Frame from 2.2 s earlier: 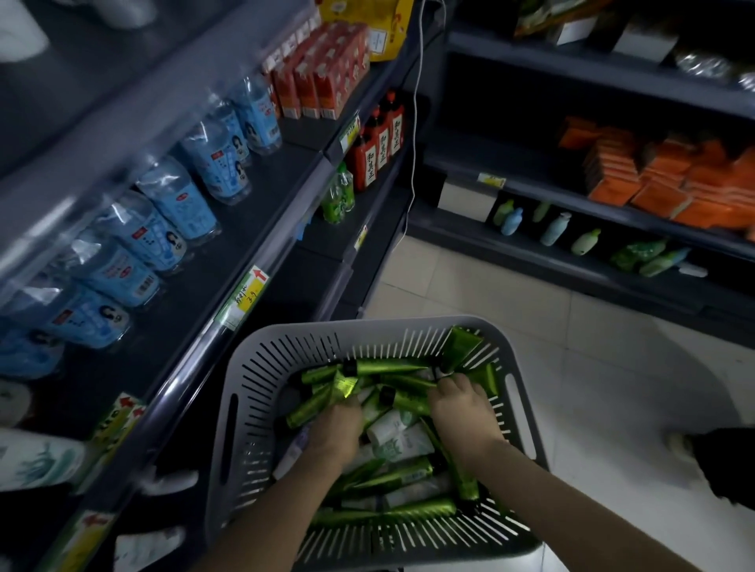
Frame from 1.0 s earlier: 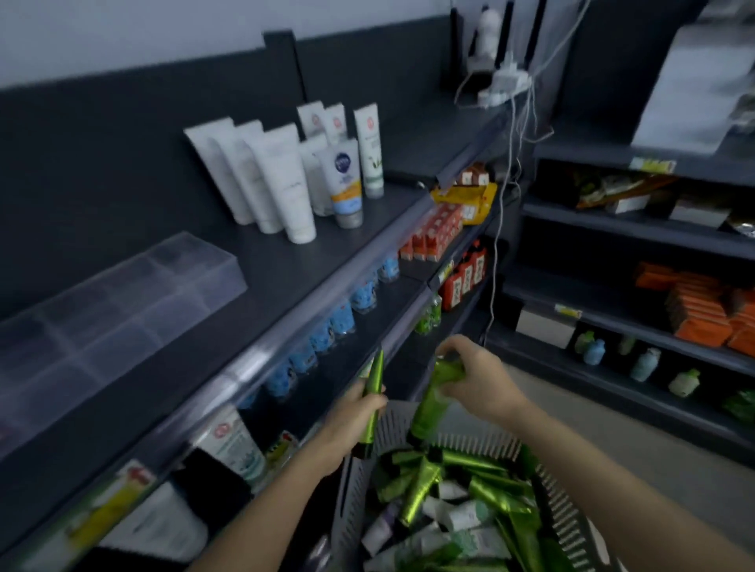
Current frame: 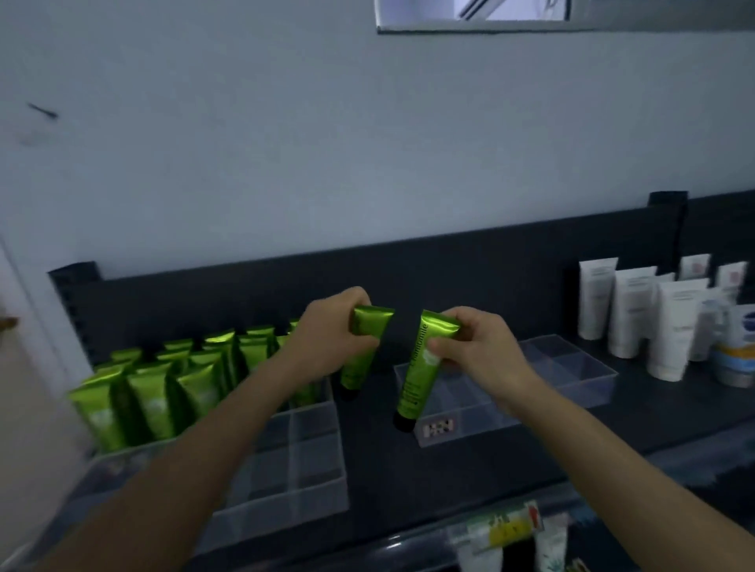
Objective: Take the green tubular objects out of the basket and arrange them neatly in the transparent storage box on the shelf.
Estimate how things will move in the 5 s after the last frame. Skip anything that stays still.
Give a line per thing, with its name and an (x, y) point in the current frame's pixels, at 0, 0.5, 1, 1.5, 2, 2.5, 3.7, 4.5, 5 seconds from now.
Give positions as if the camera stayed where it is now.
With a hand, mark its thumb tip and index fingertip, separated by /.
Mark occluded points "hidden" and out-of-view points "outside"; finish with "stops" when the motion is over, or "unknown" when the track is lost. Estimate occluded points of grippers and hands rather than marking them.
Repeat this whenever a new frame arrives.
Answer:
green tube with black cap: (361, 350) (259, 369) (258, 388) (252, 389) (253, 380) stops
green tube with black cap: (421, 368) (309, 354) (303, 377) (301, 380) (298, 367) stops
green tube with black cap: hidden hidden hidden hidden hidden outside outside outside (675, 481)
green tube with black cap: hidden hidden hidden hidden hidden hidden hidden outside (735, 514)
left hand: (376, 340)/(363, 323) (274, 350)/(266, 321) (270, 372)/(265, 345) (259, 367)/(255, 344) (460, 444)/(454, 407) outside outside outside (698, 470)/(696, 463)
right hand: (429, 346)/(429, 336) (314, 335)/(309, 325) (297, 363)/(300, 347) (301, 365)/(306, 338) (490, 435)/(496, 417) outside outside outside outside

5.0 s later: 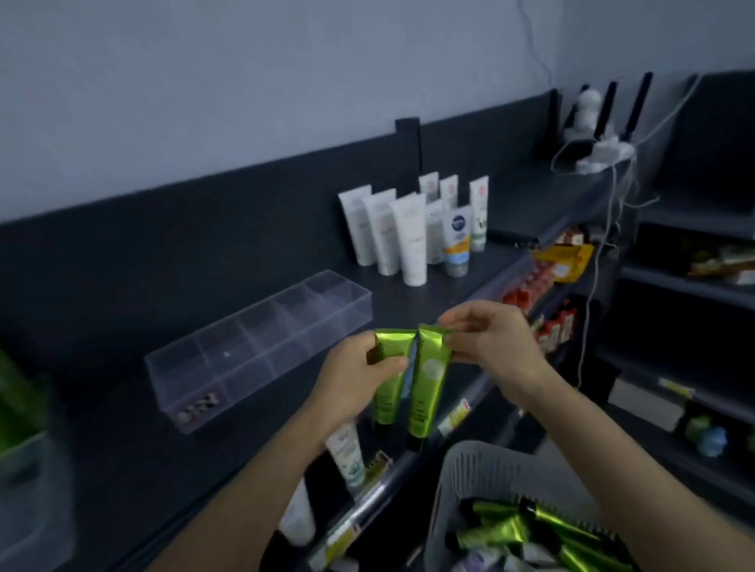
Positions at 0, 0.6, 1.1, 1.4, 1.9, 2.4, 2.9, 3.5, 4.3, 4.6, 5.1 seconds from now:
green tube with black cap: (390, 375) outside outside outside outside stops
green tube with black cap: (428, 383) (44, 396) outside outside stops
green tube with black cap: hidden hidden hidden hidden hidden hidden (516, 517) (512, 518) (513, 523) (500, 499) (488, 460)
green tube with black cap: hidden hidden hidden hidden hidden hidden hidden (581, 560) outside outside (542, 512)
left hand: (406, 360)/(403, 355) outside outside outside outside (310, 446)/(299, 401) (502, 510)/(494, 478) (502, 531)/(491, 533) (504, 535)/(495, 522) (511, 529)/(487, 490) (499, 477)/(496, 465)
right hand: (444, 342)/(441, 328) (84, 334)/(53, 321) outside outside (1, 411)/outside (363, 411)/(359, 386) (576, 542)/(578, 531) outside outside outside (552, 505)/(562, 495)

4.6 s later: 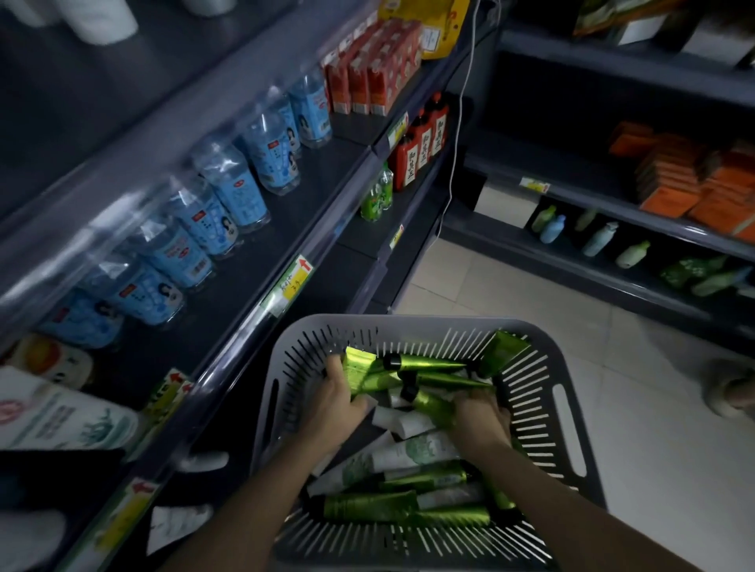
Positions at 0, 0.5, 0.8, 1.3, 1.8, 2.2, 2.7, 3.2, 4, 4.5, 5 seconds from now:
green tube with black cap: (356, 369) (321, 351) (240, 348) hidden hidden hidden hidden hidden hidden hidden hidden
green tube with black cap: (433, 405) (400, 381) (339, 325) hidden hidden hidden hidden hidden hidden hidden hidden
left hand: (372, 395)/(342, 360) (338, 368)/(336, 349) (249, 322)/(252, 313) unknown
right hand: (463, 420)/(456, 401) (411, 376)/(422, 362) (343, 291)/(351, 289) unknown

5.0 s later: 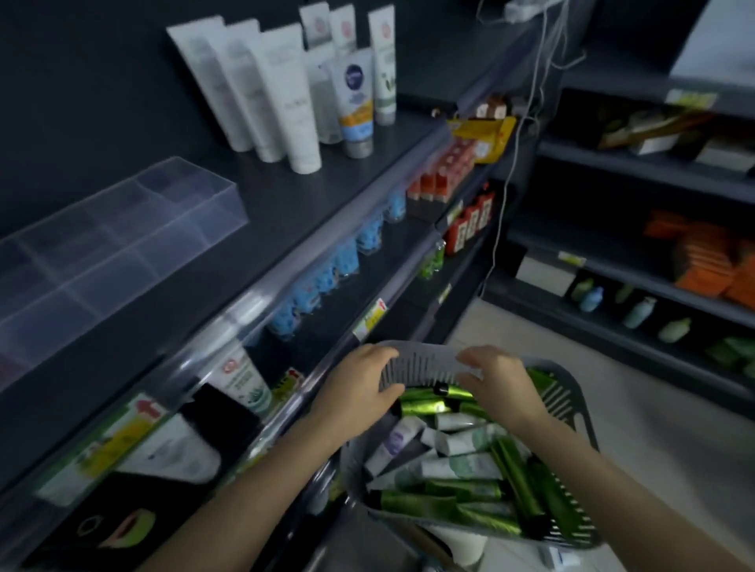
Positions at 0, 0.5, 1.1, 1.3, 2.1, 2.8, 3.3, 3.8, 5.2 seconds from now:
green tube with black cap: hidden hidden (470, 420) (465, 421) (400, 340) outside hidden hidden hidden
green tube with black cap: (517, 478) (517, 478) (502, 454) (498, 452) (450, 379) (20, 334) hidden hidden hidden
left hand: (406, 376)/(400, 341) (440, 404)/(442, 386) (447, 428)/(443, 419) (436, 429)/(450, 416) (404, 368)/(398, 355) outside unknown
right hand: (459, 371)/(459, 357) (510, 437)/(506, 435) (516, 458)/(512, 462) (512, 456)/(508, 461) (426, 364)/(439, 355) outside/(2, 273) unknown

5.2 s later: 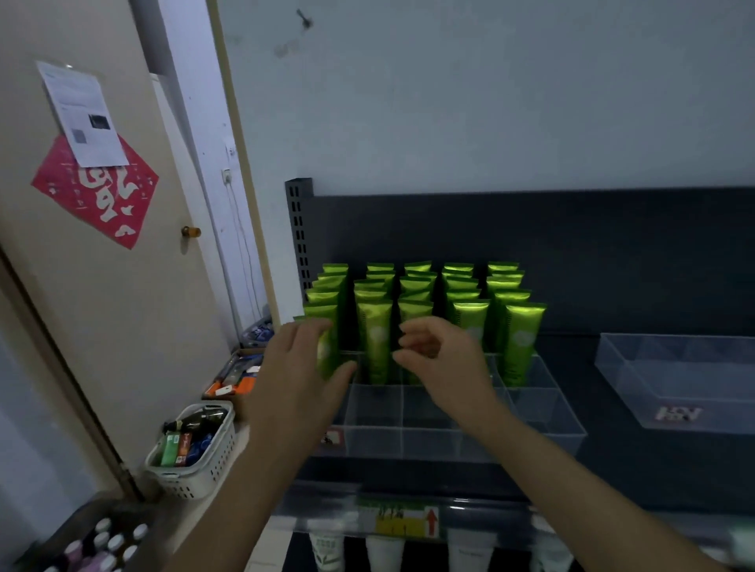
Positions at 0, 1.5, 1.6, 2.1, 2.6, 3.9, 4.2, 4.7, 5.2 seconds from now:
green tube with black cap: hidden outside outside outside outside outside (748, 368) (408, 328) (307, 362)
green tube with black cap: hidden hidden hidden outside outside outside outside (490, 333) (357, 347)
left hand: (351, 367)/(332, 325) outside outside outside outside outside (698, 363)/(682, 329) (407, 323)/(394, 303) (321, 355)/(314, 344)
right hand: (395, 352)/(398, 328) outside outside outside outside outside (736, 339)/outside (485, 301)/(486, 306) (366, 317)/(372, 325)

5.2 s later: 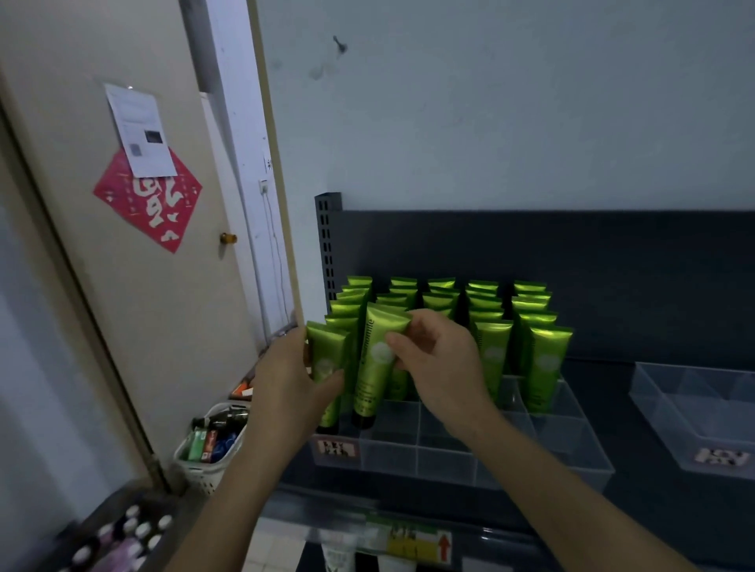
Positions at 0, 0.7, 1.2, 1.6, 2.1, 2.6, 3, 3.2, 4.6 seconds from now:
green tube with black cap: (328, 375) (321, 357) (321, 357) (321, 357) hidden hidden hidden hidden hidden
green tube with black cap: (376, 363) (339, 378) (313, 393) (324, 374) hidden hidden hidden hidden hidden
left hand: (343, 367)/(336, 356) (311, 386)/(310, 350) (275, 390)/(282, 344) (412, 379)/(413, 341) outside outside outside outside outside
right hand: (388, 333)/(394, 340) (352, 359)/(352, 352) (325, 392)/(335, 389) (457, 399)/(461, 378) outside outside unknown

